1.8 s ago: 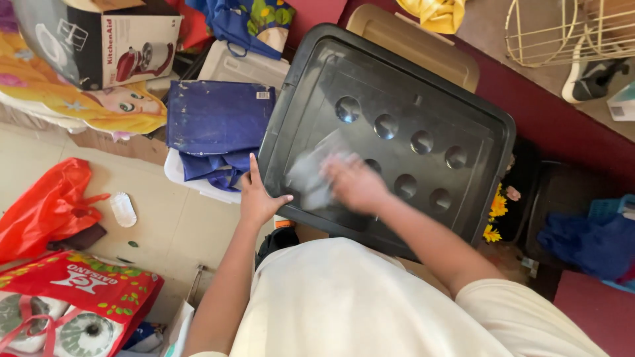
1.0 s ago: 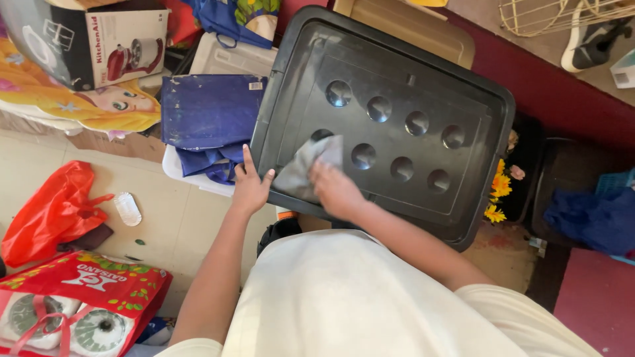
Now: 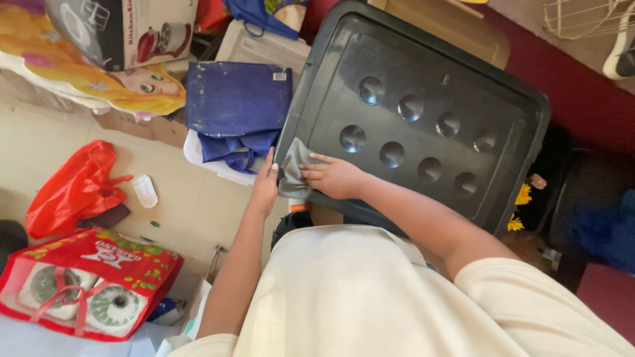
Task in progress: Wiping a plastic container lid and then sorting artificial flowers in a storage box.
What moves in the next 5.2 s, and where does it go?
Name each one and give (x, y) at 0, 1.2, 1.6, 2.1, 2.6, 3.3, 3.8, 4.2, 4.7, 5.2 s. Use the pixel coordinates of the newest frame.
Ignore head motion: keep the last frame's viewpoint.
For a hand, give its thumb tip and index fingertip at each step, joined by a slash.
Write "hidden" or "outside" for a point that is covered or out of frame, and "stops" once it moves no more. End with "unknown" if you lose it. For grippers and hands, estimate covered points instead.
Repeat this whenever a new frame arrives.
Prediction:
gray cleaning cloth: (296, 169) (536, 223) (361, 163) (519, 246) (593, 259) (565, 146) (553, 74) (562, 135) (448, 141) (403, 156)
left hand: (274, 165)/(273, 148) (272, 154)/(270, 137) (274, 147)/(273, 131) (272, 148)/(276, 132) (275, 145)/(279, 129) (303, 169)/(277, 143) (305, 170)/(274, 147) (313, 164)/(282, 139) (306, 165)/(276, 137) (310, 166)/(274, 141)
right hand: (309, 184)/(304, 177) (523, 234)/(523, 236) (367, 193)/(365, 179) (506, 254)/(511, 251) (556, 263)/(558, 259) (536, 158)/(549, 147) (538, 90)/(553, 81) (531, 150)/(532, 151) (438, 166)/(436, 153) (408, 165)/(407, 163)

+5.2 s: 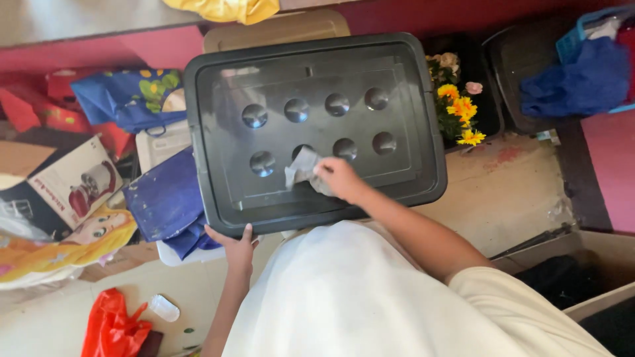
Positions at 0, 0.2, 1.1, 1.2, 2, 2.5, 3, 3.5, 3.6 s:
gray cleaning cloth: (307, 169) (324, 170) (384, 84) (345, 83) (222, 115) (270, 111) (341, 161) (341, 179) (340, 184)
left hand: (247, 227)/(204, 229) (246, 228)/(207, 226) (245, 238)/(208, 225) (247, 237)/(210, 224) (245, 237)/(206, 229) (246, 233)/(201, 230) (238, 225)/(210, 195) (240, 224)/(221, 198) (245, 225)/(229, 201)
right hand: (316, 172)/(314, 171) (334, 150)/(330, 148) (374, 115)/(383, 92) (334, 114)/(346, 89) (226, 163)/(218, 134) (282, 148)/(270, 131) (347, 187)/(339, 170) (348, 206)/(343, 189) (349, 209)/(343, 193)

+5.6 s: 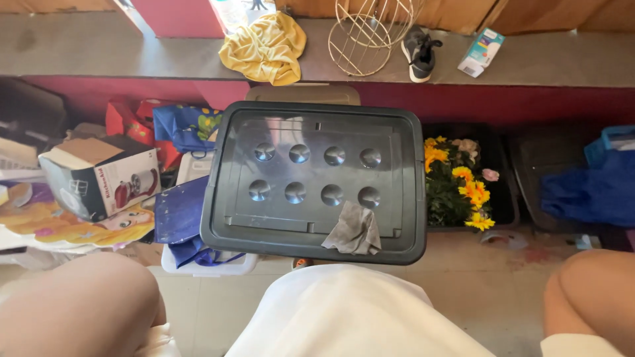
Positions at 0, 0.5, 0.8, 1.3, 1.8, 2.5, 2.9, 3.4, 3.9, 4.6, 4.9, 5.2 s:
gray cleaning cloth: (354, 230) (354, 230) (354, 230) (354, 230) (338, 215) (385, 217) (376, 214) (380, 227) (382, 229) (366, 241) stops
yellow flower bouquet with long green stem: (470, 195) (470, 195) (470, 195) (470, 195) (470, 195) (470, 195) (470, 195) (470, 195) (478, 208) (474, 213) (500, 198) (565, 188)

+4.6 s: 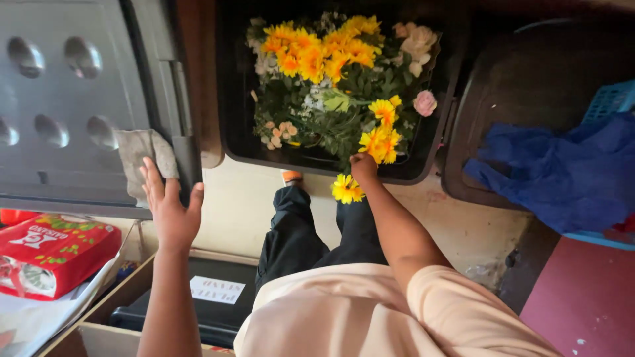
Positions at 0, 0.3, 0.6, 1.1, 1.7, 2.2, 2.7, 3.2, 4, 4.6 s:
gray cleaning cloth: (147, 162) (154, 157) (154, 157) (154, 157) (154, 157) (149, 153) (199, 194) (88, 211) (90, 236) (97, 171)
yellow flower bouquet with long green stem: (367, 144) (377, 148) (354, 223) (333, 236) (208, 227) (140, 173) outside (58, 219) outside outside
left hand: (201, 187)/(172, 168) (196, 190)/(167, 174) (258, 208)/(239, 174) (235, 214)/(237, 203) (241, 228)/(243, 215) (152, 183)/(142, 172) (111, 221)/(115, 214) (16, 264)/outside (21, 219)/(36, 233) (59, 149)/(47, 143)
right hand: (351, 158)/(352, 159) (368, 160)/(366, 160) (386, 221)/(382, 213) (528, 326)/(526, 308) (194, 229)/(201, 214) (285, 235)/(293, 228) (218, 238)/(232, 228) (252, 253)/(271, 257) (128, 271)/(119, 225) (364, 247)/(371, 241)

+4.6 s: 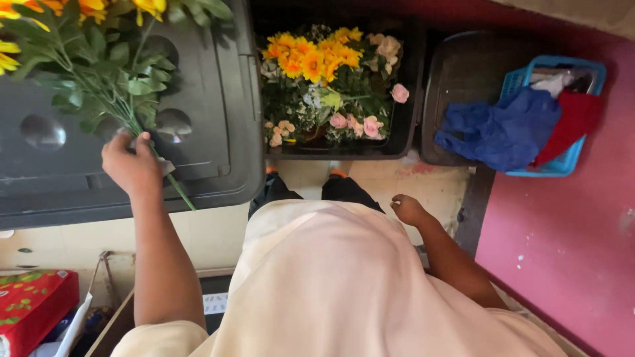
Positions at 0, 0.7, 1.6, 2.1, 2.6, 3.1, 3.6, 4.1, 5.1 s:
gray cleaning cloth: (159, 166) hidden hidden (182, 121) (180, 124) (199, 120) (176, 124) (145, 164) (334, 201)
yellow flower bouquet with long green stem: (99, 64) (155, 57) (158, 73) (163, 60) (162, 70) (171, 66) (155, 53) (139, 59) (139, 59)
pale blue flower sprig: (325, 99) (325, 99) (331, 90) (362, 76) (385, 64) (327, 86) (345, 89) (438, 122) (399, 125)
white flower sprig: hidden hidden hidden hidden hidden hidden (331, 109) (406, 78) (320, 105)
left hand: (142, 138)/(129, 134) (178, 150)/(160, 130) (182, 142)/(176, 145) (199, 134)/(184, 113) (198, 136)/(182, 116) (203, 129)/(188, 108) (197, 136)/(179, 116) (161, 167)/(146, 153) (335, 168)/(330, 160)
right hand: (392, 204)/(393, 201) (351, 127)/(352, 126) (349, 110)/(349, 107) (362, 117)/(356, 117) (366, 101)/(364, 103) (324, 121)/(322, 119) (337, 123)/(331, 124) (384, 162)/(371, 159) (385, 156)/(373, 158)

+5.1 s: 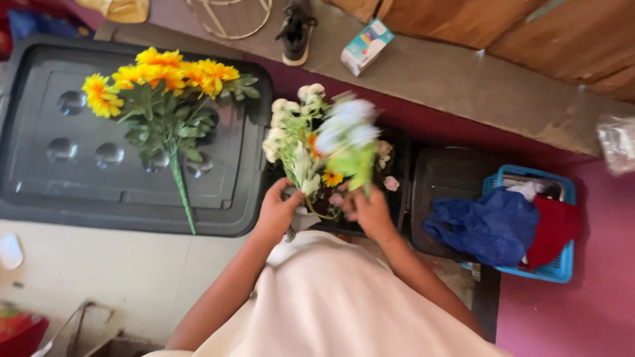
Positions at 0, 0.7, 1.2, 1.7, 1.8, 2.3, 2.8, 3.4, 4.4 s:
gray cleaning cloth: (301, 221) (304, 230) (294, 214) (324, 204) (329, 230) (263, 231) (77, 196) (83, 180) (58, 181)
yellow flower bouquet with long green stem: (167, 111) (167, 111) (167, 111) (167, 111) (167, 111) (167, 111) (167, 111) (162, 98) (200, 96)
pale blue flower sprig: (349, 144) (325, 154) (381, 185) (388, 145) (372, 143) (271, 144) (66, 119) (95, 111) (97, 116)
white flower sprig: (295, 139) (290, 161) (362, 171) (356, 137) (339, 130) (231, 151) (8, 122) (43, 116) (42, 112)
left hand: (305, 193)/(302, 187) (304, 199)/(298, 194) (284, 205)/(293, 197) (330, 199)/(332, 196) (338, 207)/(335, 202) (269, 224)/(268, 223) (93, 189)/(89, 188) (113, 187)/(96, 179) (92, 190)/(74, 175)
right hand: (351, 187)/(341, 190) (311, 201)/(307, 199) (367, 207)/(364, 200) (368, 180)/(361, 179) (349, 183)/(341, 182) (279, 201)/(270, 196) (270, 207)/(265, 204) (177, 199)/(195, 193) (229, 201)/(233, 198)

